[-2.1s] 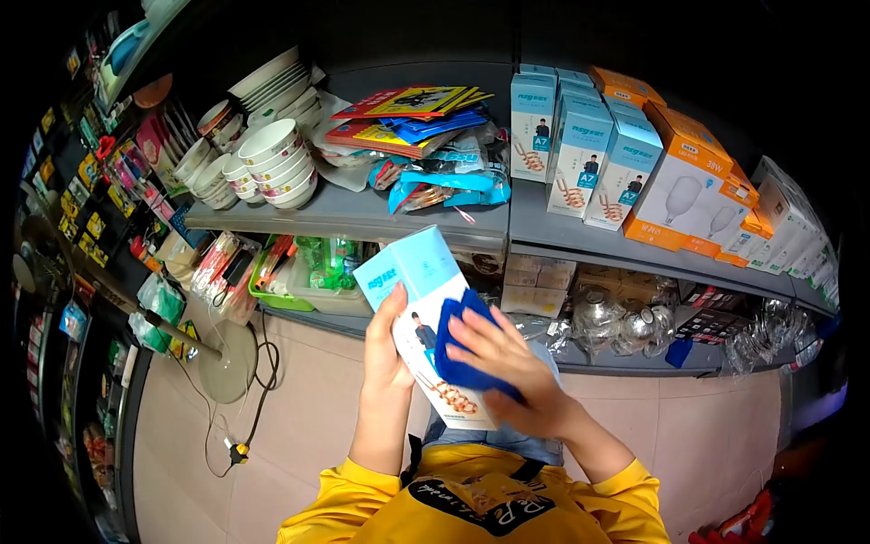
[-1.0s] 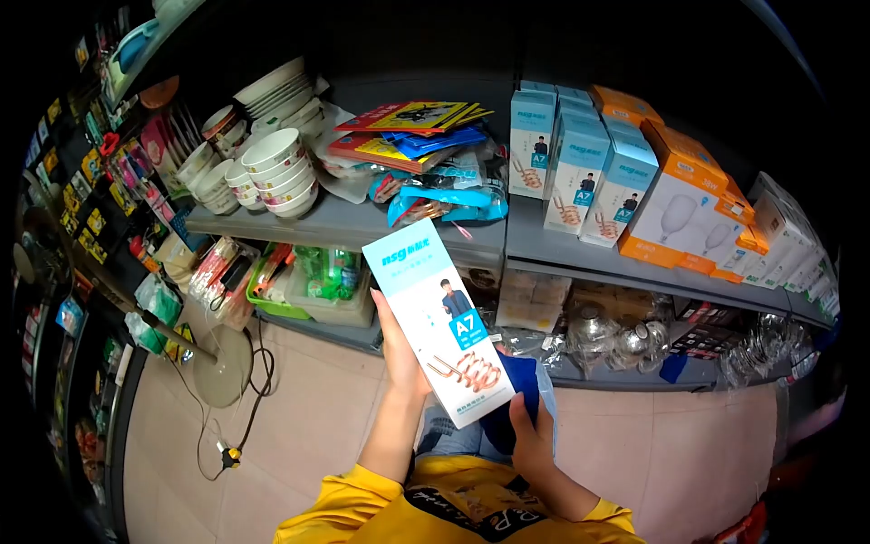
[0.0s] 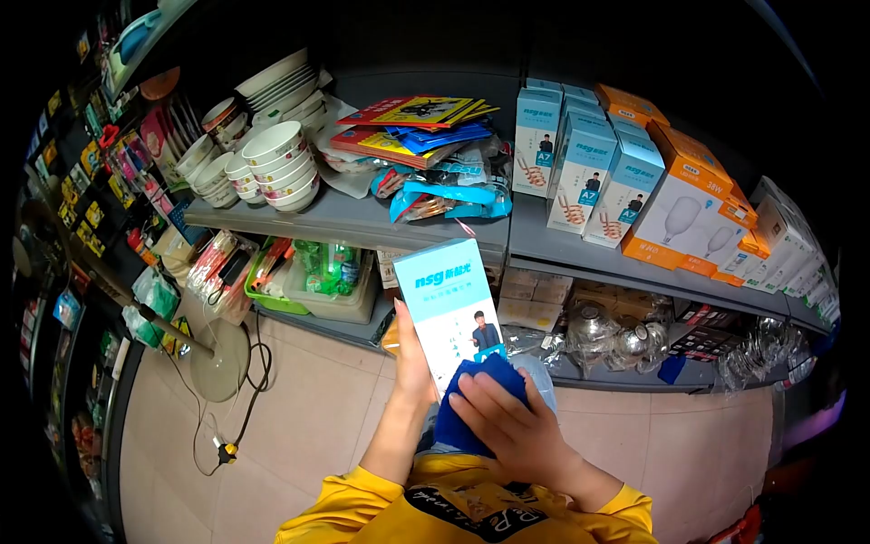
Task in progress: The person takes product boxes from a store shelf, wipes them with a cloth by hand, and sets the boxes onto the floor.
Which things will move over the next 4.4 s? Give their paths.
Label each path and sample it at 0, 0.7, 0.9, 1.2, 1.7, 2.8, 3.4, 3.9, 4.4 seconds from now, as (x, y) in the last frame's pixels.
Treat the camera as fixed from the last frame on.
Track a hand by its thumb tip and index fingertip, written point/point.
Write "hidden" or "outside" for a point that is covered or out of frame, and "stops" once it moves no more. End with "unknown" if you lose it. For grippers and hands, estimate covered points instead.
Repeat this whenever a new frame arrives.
blue and white product box: (455, 326) (489, 376) (488, 378) (491, 380) (484, 414) (416, 315) (425, 325) (464, 354) (463, 407)
dark blue cloth: (478, 401) (518, 280) (531, 286) (509, 295) (468, 312) (492, 379) (519, 395) (560, 305) (463, 339)
left hand: (383, 303)/(462, 296) (431, 319)/(497, 313) (430, 321)/(498, 315) (424, 321)/(492, 303) (414, 310)/(478, 298) (338, 326)/(380, 279) (363, 315)/(431, 279) (390, 307)/(480, 287) (415, 317)/(476, 300)
right hand: (476, 438)/(454, 400) (517, 315)/(505, 250) (545, 299)/(512, 248) (508, 329)/(497, 250) (461, 363)/(439, 313) (454, 415)/(481, 372) (518, 404)/(508, 360) (548, 332)/(554, 252) (462, 395)/(436, 336)

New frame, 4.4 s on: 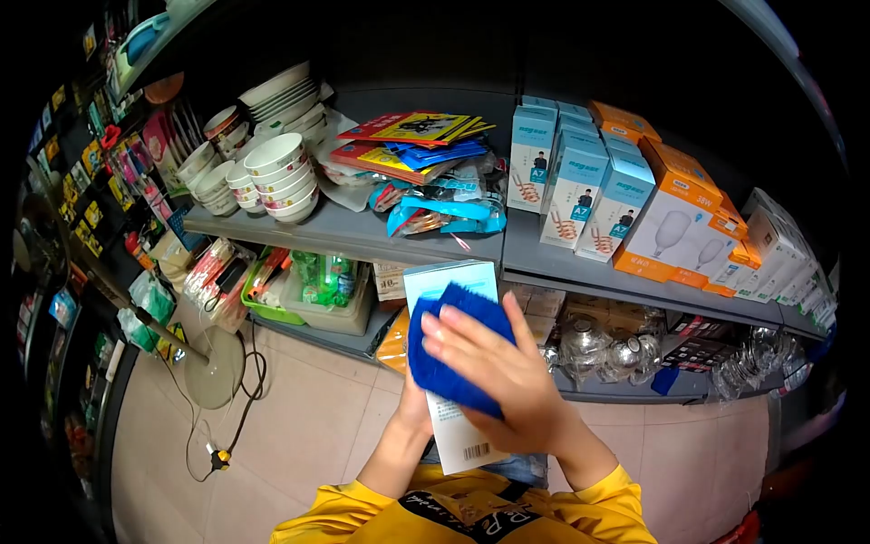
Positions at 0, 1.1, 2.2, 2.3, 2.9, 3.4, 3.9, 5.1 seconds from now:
blue and white product box: (457, 415) (395, 328) (458, 350) (477, 359) (478, 348) (457, 373) (458, 409) (464, 358)
dark blue cloth: (457, 347) (456, 467) (590, 361) (620, 337) (509, 406) (614, 383) (478, 363) (576, 333)
left hand: (411, 327)/(470, 312) (369, 314)/(426, 299) (435, 380)/(427, 329) (457, 390)/(434, 326) (463, 409)/(449, 358) (436, 417)/(412, 346) (454, 431)/(432, 359) (452, 385)/(417, 330)
right hand: (456, 401)/(432, 344) (467, 506)/(450, 458) (619, 363)/(606, 337) (629, 352)/(617, 306) (511, 443)/(483, 398) (580, 397)/(592, 354) (484, 405)/(466, 364) (575, 344)/(576, 307)

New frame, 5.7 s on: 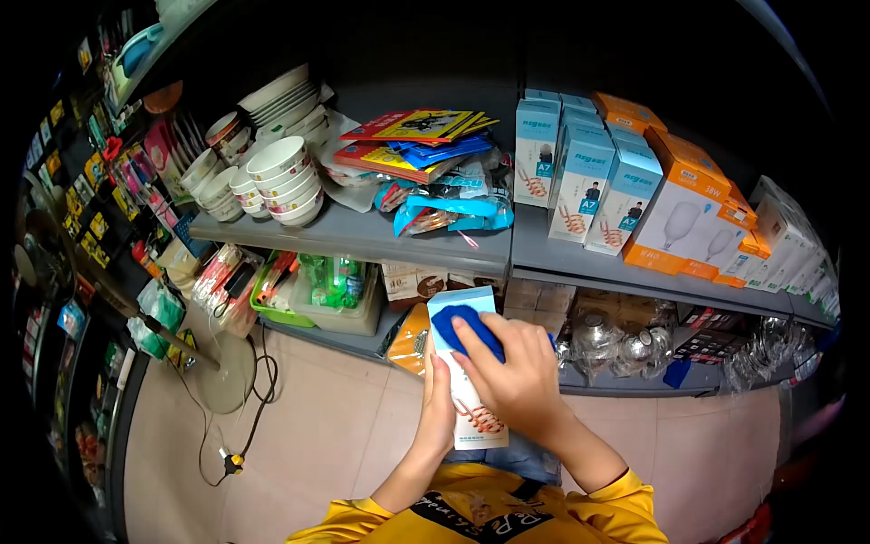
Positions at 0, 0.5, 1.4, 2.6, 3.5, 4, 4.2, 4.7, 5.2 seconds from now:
blue and white product box: (468, 381) (417, 345) (417, 353) (372, 434) (371, 393) (382, 396) (383, 397) (387, 404) (387, 404)
dark blue cloth: (466, 330) (481, 411) (479, 371) (433, 415) (501, 432) (502, 439) (495, 444) (526, 432) (604, 421)
left hand: (425, 357)/(441, 333) (370, 346)/(404, 323) (366, 359)/(405, 335) (354, 439)/(337, 438) (383, 403)/(360, 385) (388, 415)/(365, 382) (386, 414)/(363, 377) (396, 303)/(381, 274) (542, 153)/(504, 125)
right hand: (467, 358)/(462, 326) (478, 431)/(460, 414) (451, 438)/(484, 364) (421, 423)/(430, 406) (492, 436)/(498, 431) (492, 443)/(499, 434) (493, 446)/(494, 437) (523, 433)/(522, 422) (609, 420)/(610, 407)

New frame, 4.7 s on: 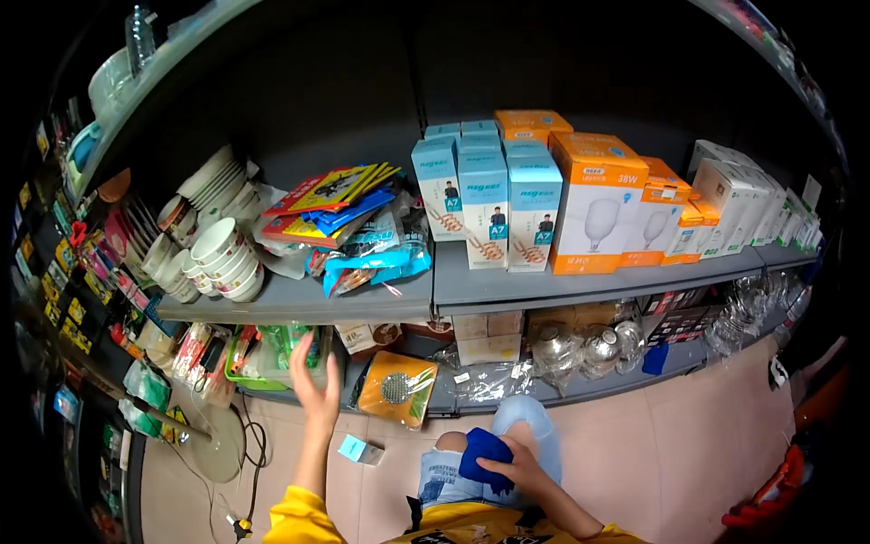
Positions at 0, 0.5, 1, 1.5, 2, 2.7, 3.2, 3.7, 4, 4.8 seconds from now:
blue and white product box: (439, 189) (439, 189) (439, 189) (439, 189) (439, 185) (372, 133) (430, 418) (488, 412) (491, 410) (472, 437)
dark blue cloth: (485, 458) (560, 436) (621, 459) (583, 440) (550, 404) (547, 440) (506, 408) (542, 411) (543, 407) (471, 402)
left hand: (329, 360)/(309, 338) (441, 191)/(403, 172) (450, 232)/(422, 197) (439, 191)/(397, 167) (461, 176)/(413, 159) (403, 132)/(332, 127) (398, 428)/(385, 367) (492, 436)/(458, 380) (486, 422)/(479, 384) (483, 443)/(469, 391)
right hand: (480, 461)/(481, 449) (564, 434)/(564, 420) (634, 449)/(639, 438) (588, 438)/(596, 423) (549, 407)/(555, 384) (548, 444)/(554, 423) (505, 420)/(515, 384) (505, 464)/(539, 385) (531, 428)/(544, 385) (459, 441)/(453, 400)

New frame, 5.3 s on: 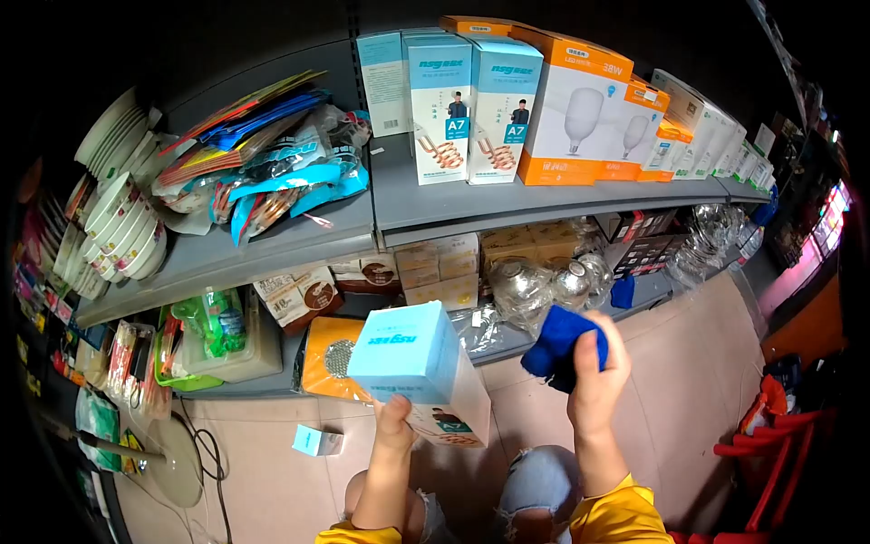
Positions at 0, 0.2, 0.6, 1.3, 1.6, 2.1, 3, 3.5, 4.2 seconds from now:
blue and white product box: (419, 373) (427, 377) (368, 353) (543, 359) (568, 388) (566, 384) (533, 405) (544, 379) (548, 378)
dark blue cloth: (563, 347) (521, 334) (439, 370) (568, 430) (568, 460) (566, 462) (590, 468) (598, 436) (556, 397)
left hand: (378, 395)/(399, 348) (386, 387)/(414, 342) (317, 362)/(343, 328) (557, 331)/(577, 331) (594, 365)/(613, 374) (596, 373)/(614, 385) (465, 403)/(485, 352) (458, 375)/(514, 331) (480, 356)/(562, 358)
right hand: (576, 334)/(572, 318) (507, 365)/(515, 299) (428, 429)/(411, 388) (516, 441)/(535, 406) (522, 460)/(543, 432) (512, 466)/(530, 440) (576, 486)/(605, 447) (594, 441)/(603, 408) (528, 445)/(523, 405)

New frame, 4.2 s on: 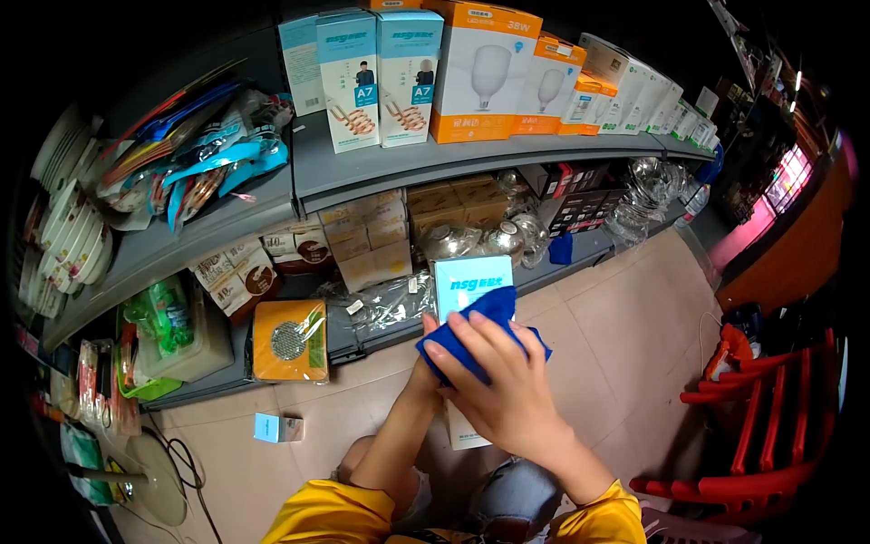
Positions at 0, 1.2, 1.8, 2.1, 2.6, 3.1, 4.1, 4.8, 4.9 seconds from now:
blue and white product box: (476, 326) (439, 329) (438, 326) (428, 327) (438, 342) (462, 371) (438, 322) (503, 343) (506, 347)
dark blue cloth: (476, 337) (455, 415) (460, 396) (493, 391) (556, 373) (446, 290) (464, 425) (640, 315) (623, 300)
left hand: (404, 310)/(485, 303) (374, 311)/(452, 302) (382, 308)/(444, 297) (380, 319)/(434, 296) (369, 331)/(454, 301) (405, 327)/(458, 313) (381, 313)/(447, 301) (504, 396)/(452, 320) (507, 400)/(457, 322)
right hand: (458, 391)/(440, 345) (444, 447)/(428, 426) (451, 439)/(439, 398) (471, 417)/(479, 382) (538, 382)/(552, 336) (438, 339)/(420, 269) (464, 459)/(445, 430) (668, 301)/(647, 282) (630, 300)/(632, 268)

